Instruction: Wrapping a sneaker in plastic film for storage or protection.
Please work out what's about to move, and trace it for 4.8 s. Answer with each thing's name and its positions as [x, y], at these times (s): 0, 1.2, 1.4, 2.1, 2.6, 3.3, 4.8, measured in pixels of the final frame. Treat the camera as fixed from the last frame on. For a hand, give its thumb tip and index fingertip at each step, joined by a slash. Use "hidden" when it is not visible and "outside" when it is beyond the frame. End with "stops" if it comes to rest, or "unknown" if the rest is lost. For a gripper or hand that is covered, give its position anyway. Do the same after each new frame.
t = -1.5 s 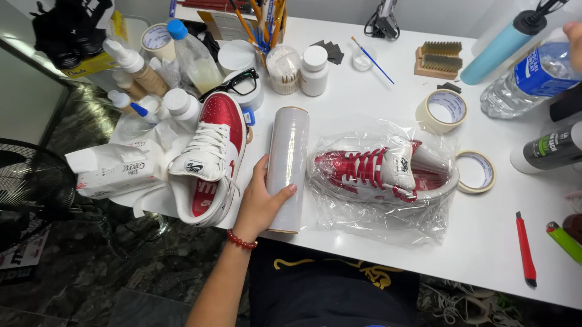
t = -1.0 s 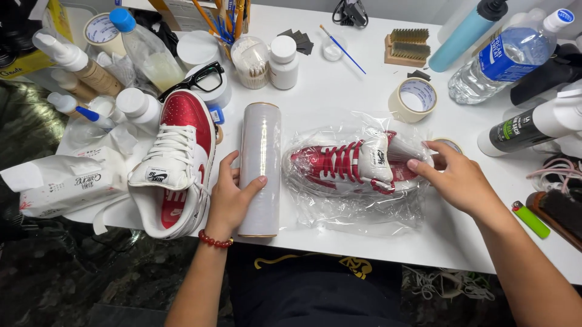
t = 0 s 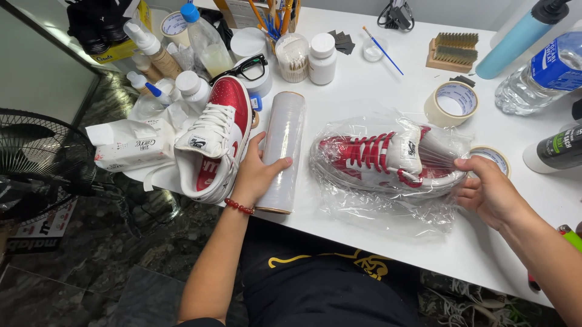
red and white sneaker with red laces: [391, 162] [409, 136] [420, 140] [350, 147] [347, 142] [338, 163] [323, 167]
roll of clear plastic film: [281, 152] [363, 206] [363, 206] [363, 206] [372, 208] [431, 210] [473, 194]
left hand: [290, 162]/[263, 133] [266, 140]/[302, 127] [289, 144]/[312, 131] [273, 136]/[294, 137] [266, 138]/[291, 134] [262, 145]/[287, 139] [266, 147]/[280, 148]
right hand: [458, 161]/[450, 160] [526, 132]/[490, 124] [538, 136]/[501, 125] [474, 149]/[455, 134] [349, 194]/[355, 164] [404, 193]/[426, 146] [471, 212]/[467, 191]

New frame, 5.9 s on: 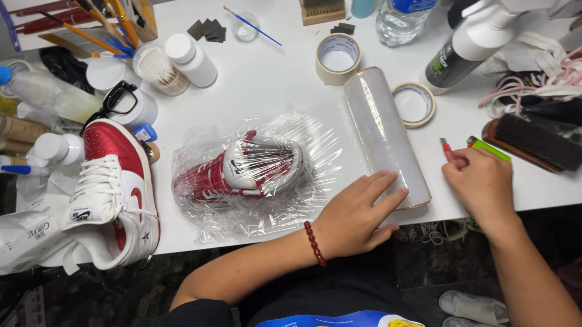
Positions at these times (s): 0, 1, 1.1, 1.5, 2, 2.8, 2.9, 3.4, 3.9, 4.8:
red and white sneaker with red laces: [244, 170] [219, 182] [219, 180] [246, 182] [245, 180] [246, 185] [236, 188] [231, 185] [234, 182] [240, 178]
roll of clear plastic film: [387, 138] [365, 140] [365, 140] [365, 140] [365, 140] [353, 156] [356, 152] [382, 155] [392, 153] [406, 109]
red utility knife: [449, 153] [300, 120] [300, 120] [302, 130] [319, 179] [384, 195] [379, 182] [437, 173] [450, 171] [429, 164]
left hand: [390, 224]/[398, 189] [302, 162]/[279, 145] [303, 162]/[281, 141] [302, 160]/[292, 155] [299, 160]/[291, 157] [300, 183]/[297, 135] [286, 209]/[285, 145] [263, 211]/[264, 161] [263, 210]/[264, 159] [265, 192]/[251, 132]
right hand: [450, 162]/[454, 151] [319, 126]/[322, 121] [319, 127]/[321, 123] [321, 139]/[325, 135] [337, 188]/[342, 183] [370, 190]/[399, 153] [357, 189]/[390, 145] [398, 185]/[415, 146] [406, 178]/[425, 144] [397, 168]/[411, 126]

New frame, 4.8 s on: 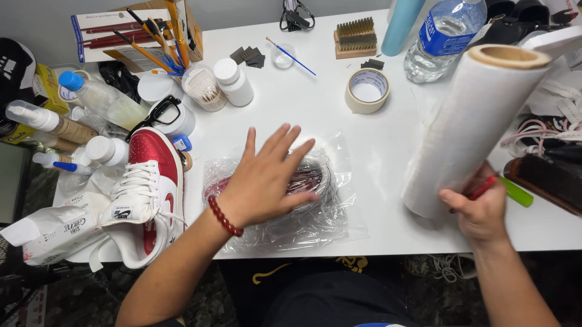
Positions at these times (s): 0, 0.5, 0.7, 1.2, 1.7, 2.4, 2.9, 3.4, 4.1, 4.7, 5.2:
red and white sneaker with red laces: [273, 184] [273, 184] [273, 184] [273, 184] [273, 184] [273, 184] [267, 171] [264, 173] [285, 179] stops
roll of clear plastic film: [471, 132] [450, 139] [450, 134] stops
red utility knife: [482, 188] [447, 179] [454, 186] [460, 204] stops
left hand: [316, 197]/[310, 138] [339, 131]/[332, 109] [342, 140]/[334, 125] [335, 137]/[331, 137] [338, 149]/[333, 147] [342, 156]/[341, 151] [341, 203]/[336, 169] [336, 191]/[343, 165] [262, 241]/[253, 236] [254, 227]/[251, 228] [255, 237]/[241, 228]
right hand: [445, 190]/[461, 151] [405, 175]/[460, 143] [413, 180]/[466, 155] [411, 223]/[421, 204] [362, 230]/[360, 218] [348, 189]/[341, 184] [356, 186]/[345, 172] [336, 199]/[334, 170] [335, 202]/[331, 158] [302, 225]/[303, 198] [303, 213]/[310, 202]

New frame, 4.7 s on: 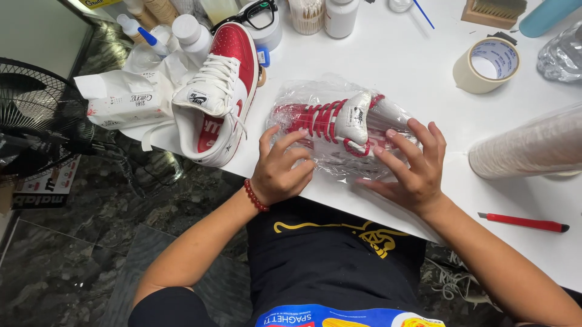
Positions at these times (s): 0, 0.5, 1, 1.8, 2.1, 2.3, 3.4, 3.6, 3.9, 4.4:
red and white sneaker with red laces: [344, 127] [342, 130] [342, 130] [350, 123] [337, 117] [343, 118] [346, 118] [346, 119] [343, 119] [337, 113]
left hand: [311, 164]/[309, 164] [307, 174]/[298, 160] [281, 155]/[275, 151] [291, 129]/[285, 124] [293, 117]/[286, 113] [292, 115]/[286, 111] [294, 129]/[287, 99] [284, 118]/[269, 93] [290, 106]/[286, 101] [276, 128]/[264, 111]
right hand: [357, 181]/[376, 151] [365, 168]/[381, 158] [371, 168]/[383, 159] [447, 155]/[449, 165] [355, 146]/[378, 93] [357, 141]/[378, 96] [342, 123]/[378, 108] [342, 123]/[376, 110] [338, 129]/[370, 117] [348, 101]/[369, 76]

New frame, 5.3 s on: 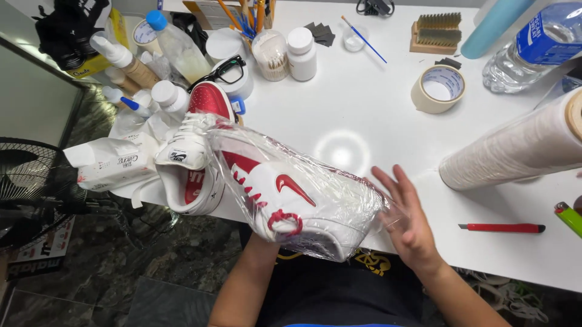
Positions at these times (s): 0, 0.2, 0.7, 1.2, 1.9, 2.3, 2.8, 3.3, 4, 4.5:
red and white sneaker with red laces: [296, 195] [299, 198] [285, 211] [311, 216] [327, 210] [337, 213] [342, 217] [346, 232] [340, 225] [334, 221]
left hand: [264, 169]/[298, 147] [273, 167]/[307, 147] [275, 170]/[308, 151] [270, 169]/[304, 145] [302, 185]/[332, 169] [299, 200]/[333, 184] [308, 209]/[345, 190] [318, 219]/[351, 198] [306, 209]/[343, 197] [310, 201]/[342, 189]
right hand: [408, 235]/[401, 163] [382, 254]/[382, 167] [387, 254]/[394, 170] [403, 187]/[367, 145] [335, 178]/[326, 132] [360, 172]/[332, 130] [369, 206]/[348, 136] [403, 217]/[347, 148] [387, 214]/[350, 129] [336, 208]/[314, 143]

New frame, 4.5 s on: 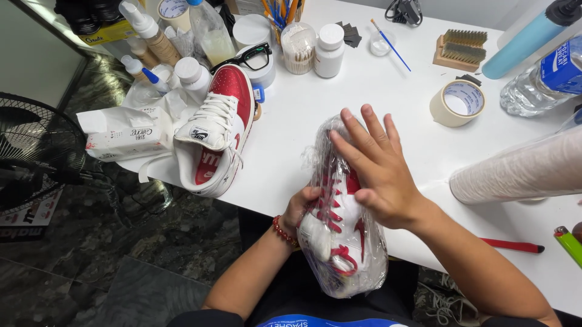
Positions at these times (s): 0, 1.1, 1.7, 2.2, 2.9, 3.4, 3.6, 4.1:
red and white sneaker with red laces: [344, 211] [309, 188] [314, 202] [300, 201] [327, 178] [330, 176] [330, 171] [332, 163]
left hand: [319, 190]/[350, 183] [292, 213]/[298, 183] [320, 229]/[229, 172] [281, 190]/[214, 165] [326, 194]/[258, 156] [327, 190]/[273, 159] [325, 184]/[268, 155] [320, 166]/[264, 147]
right hand: [357, 193]/[337, 130] [347, 219]/[356, 219] [331, 232]/[345, 203] [366, 230]/[385, 196] [382, 203]/[413, 170] [357, 208]/[435, 161] [352, 211]/[441, 167] [344, 201]/[433, 170]

